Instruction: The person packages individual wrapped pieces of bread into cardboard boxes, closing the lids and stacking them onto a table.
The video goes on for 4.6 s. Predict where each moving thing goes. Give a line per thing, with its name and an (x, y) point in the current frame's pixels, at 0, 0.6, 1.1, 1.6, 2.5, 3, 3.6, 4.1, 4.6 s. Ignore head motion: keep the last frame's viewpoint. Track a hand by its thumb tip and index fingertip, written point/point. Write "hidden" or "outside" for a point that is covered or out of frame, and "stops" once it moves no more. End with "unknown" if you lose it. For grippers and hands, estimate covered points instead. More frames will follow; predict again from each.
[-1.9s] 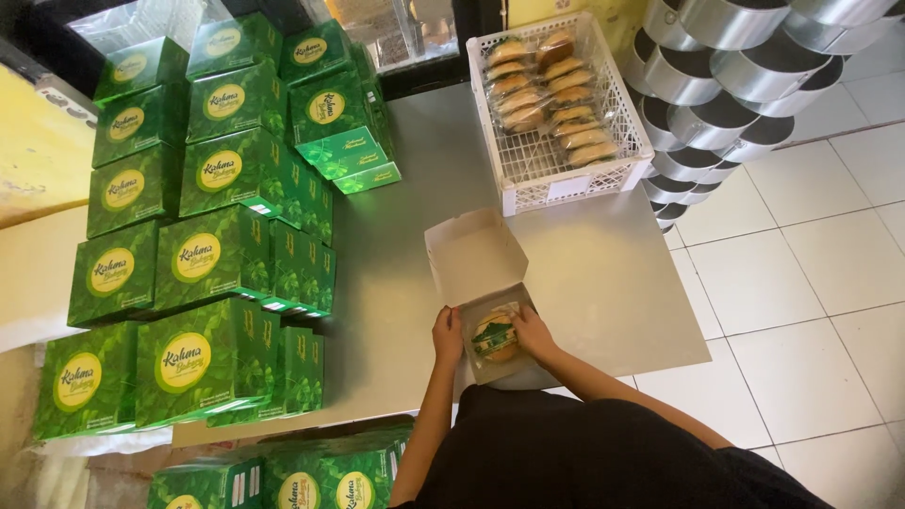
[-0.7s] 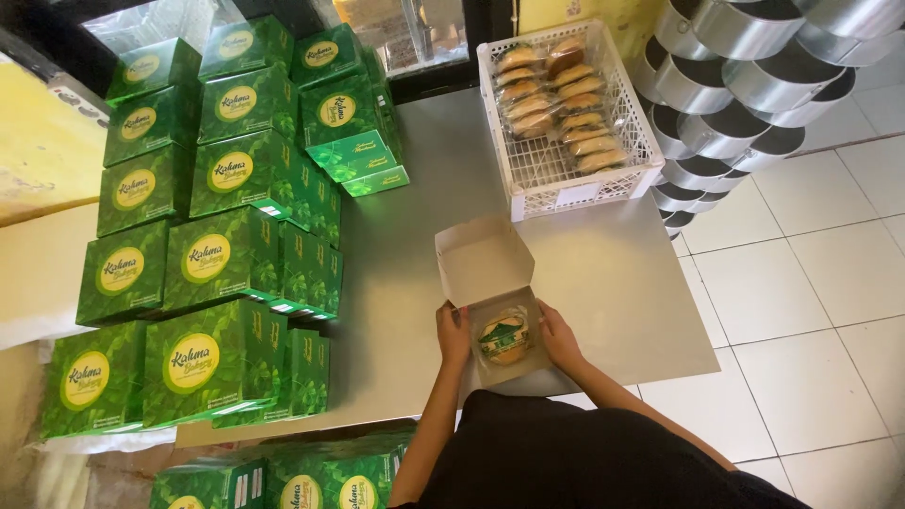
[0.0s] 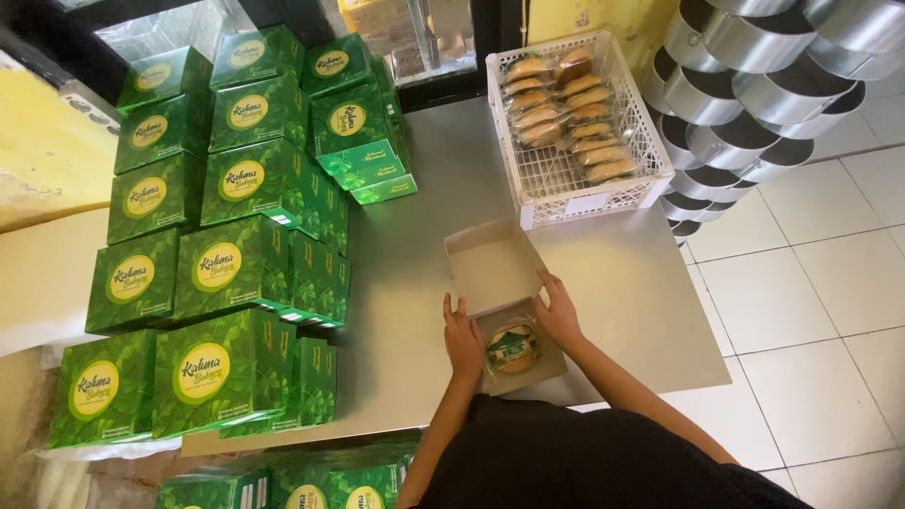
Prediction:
green cardboard bakery box: (506, 317) (501, 308) (501, 306) (512, 336) (514, 344) stops
left hand: (473, 318)/(461, 294) (467, 305)/(446, 289) (455, 302)/(434, 282) (467, 334)/(461, 309) (467, 342)/(463, 321) (466, 347)/(463, 324) (462, 342)/(463, 323) (459, 336)/(451, 320) (490, 334)/(456, 309)
right hand: (535, 295)/(540, 267) (544, 272)/(544, 264) (547, 281)/(545, 271) (557, 321)/(553, 304) (555, 320)/(548, 309) (552, 320)/(548, 311) (552, 322)/(548, 312) (553, 312)/(549, 306) (539, 320)/(541, 305)

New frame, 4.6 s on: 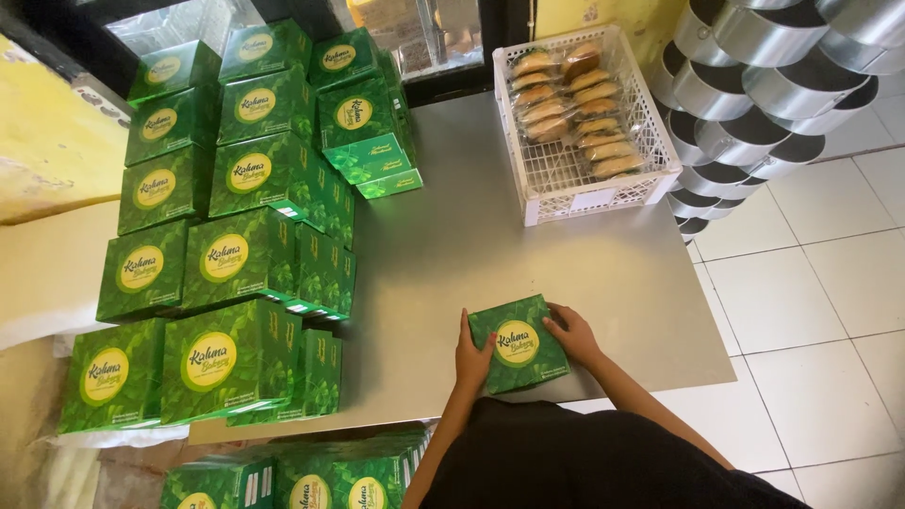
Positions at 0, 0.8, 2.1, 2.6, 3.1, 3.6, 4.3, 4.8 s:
green cardboard bakery box: (518, 344) (515, 342) (470, 365) (445, 378) (405, 430) outside outside outside
left hand: (495, 332)/(461, 306) (482, 328)/(463, 311) (436, 362)/(417, 352) (416, 395)/(408, 390) (387, 470)/(378, 460) outside outside outside
right hand: (544, 319)/(546, 304) (543, 316)/(545, 306) (493, 333)/(493, 321) (462, 344)/(463, 332) (414, 395)/(417, 378) (373, 487)/(360, 475) (436, 451)/(431, 446) (429, 446)/(424, 442)

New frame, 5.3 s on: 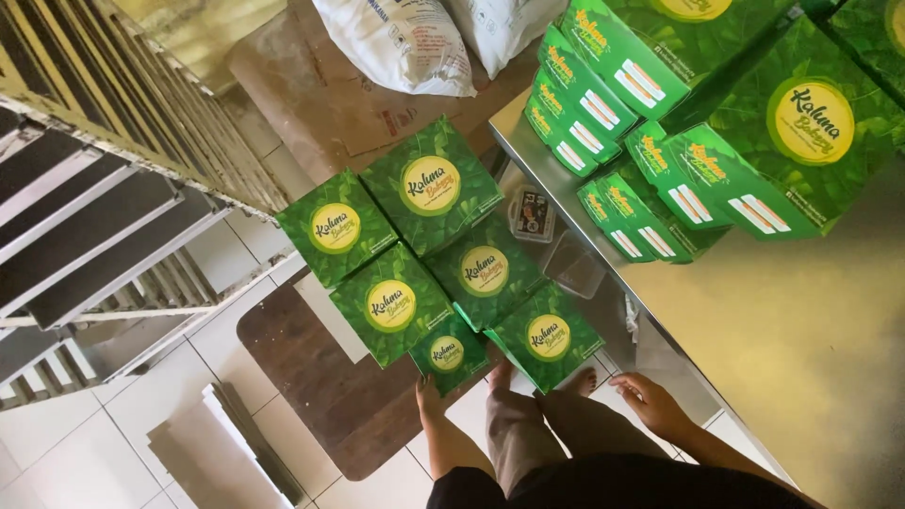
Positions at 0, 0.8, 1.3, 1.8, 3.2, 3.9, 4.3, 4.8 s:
left hand: (430, 366)/(431, 359) (434, 375)/(445, 376) unknown
right hand: (621, 391)/(611, 383) (616, 393)/(613, 389) (630, 404)/(625, 397) (731, 415)/(706, 407) (761, 399)/(742, 406) (753, 394)/(732, 400) (821, 398)/(785, 377) (863, 428)/(830, 410)

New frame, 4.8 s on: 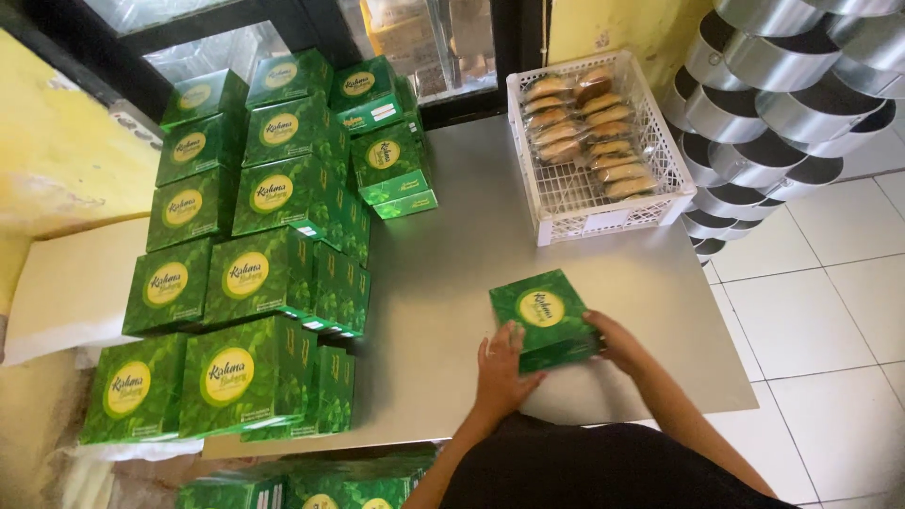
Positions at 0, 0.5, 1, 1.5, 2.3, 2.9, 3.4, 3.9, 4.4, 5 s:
green cardboard bakery box: (543, 318) (564, 355) (550, 335) (554, 339) (552, 340) (553, 332) (557, 340) (547, 362) (543, 356) (537, 349)
left hand: (541, 376)/(521, 329) (528, 384)/(528, 342) (546, 358)/(510, 325) (553, 370)/(523, 326) (555, 368)/(524, 324) (545, 355)/(511, 315) (540, 359)/(512, 315) (527, 363)/(491, 306) (514, 368)/(493, 346) (488, 338)/(483, 332)
right hand: (587, 315)/(579, 315) (605, 312)/(587, 330) (560, 342)/(560, 325) (562, 343)/(560, 332) (563, 343)/(563, 330) (566, 350)/(562, 344) (614, 349)/(610, 344) (581, 360)/(575, 325) (577, 351)/(571, 335) (579, 325)/(579, 317)

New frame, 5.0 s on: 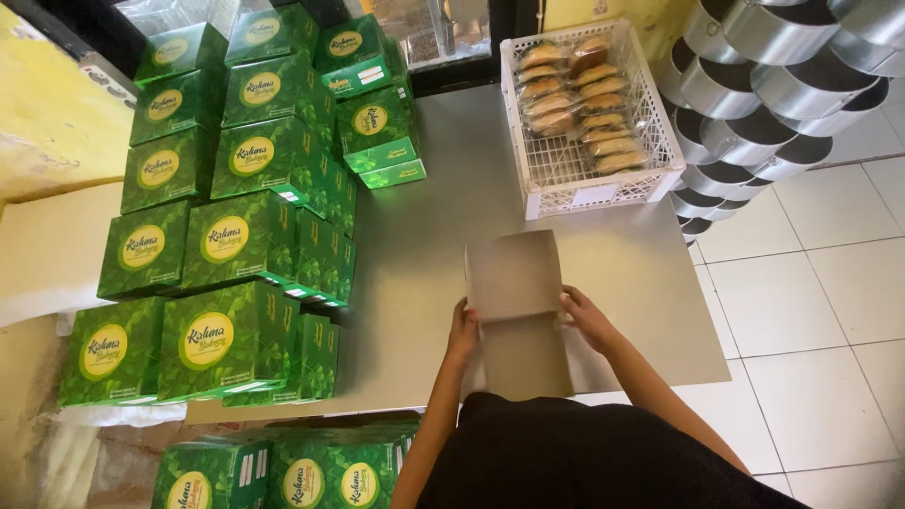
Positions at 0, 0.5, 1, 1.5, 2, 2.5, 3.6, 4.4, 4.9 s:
green cardboard bakery box: (519, 315) (500, 305) (496, 299) stops
wrapped round bread: (619, 163) (619, 163) (619, 163) (611, 155) (603, 158) (580, 197) (517, 297) (498, 351) (498, 335)
right hand: (561, 292)/(562, 286) (548, 276)/(541, 267) (602, 166)/(605, 164) (599, 168)/(605, 164) (606, 160)/(608, 157) (603, 174)/(602, 168) (531, 293)/(530, 283) (503, 368)/(486, 338) (493, 331)/(498, 303)

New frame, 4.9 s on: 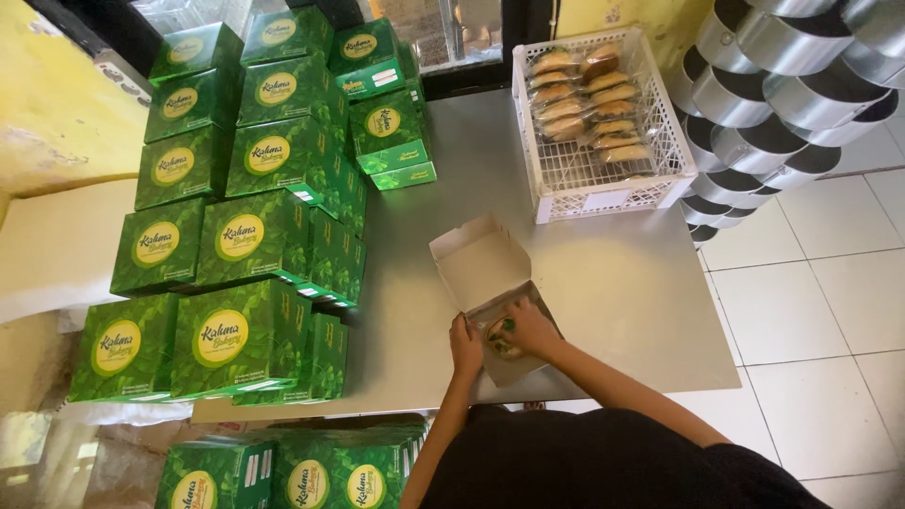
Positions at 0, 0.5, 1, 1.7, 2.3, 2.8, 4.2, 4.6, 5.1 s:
green cardboard bakery box: (496, 300) (512, 305) (508, 300) (520, 348) (517, 346) (514, 344) (457, 382) (411, 464) outside
left hand: (472, 321)/(464, 312) (485, 319)/(474, 308) (463, 310)/(454, 299) (471, 346)/(463, 323) (481, 329)/(456, 313) (497, 335)/(456, 314) (442, 418)/(430, 407) (408, 507)/(395, 493) outside
right hand: (501, 334)/(506, 306) (546, 264)/(555, 259) (555, 284)/(553, 272) (560, 326)/(556, 314) (538, 319)/(541, 303) (531, 326)/(541, 305) (468, 358)/(475, 337) (420, 417)/(414, 404) (427, 465)/(424, 455)

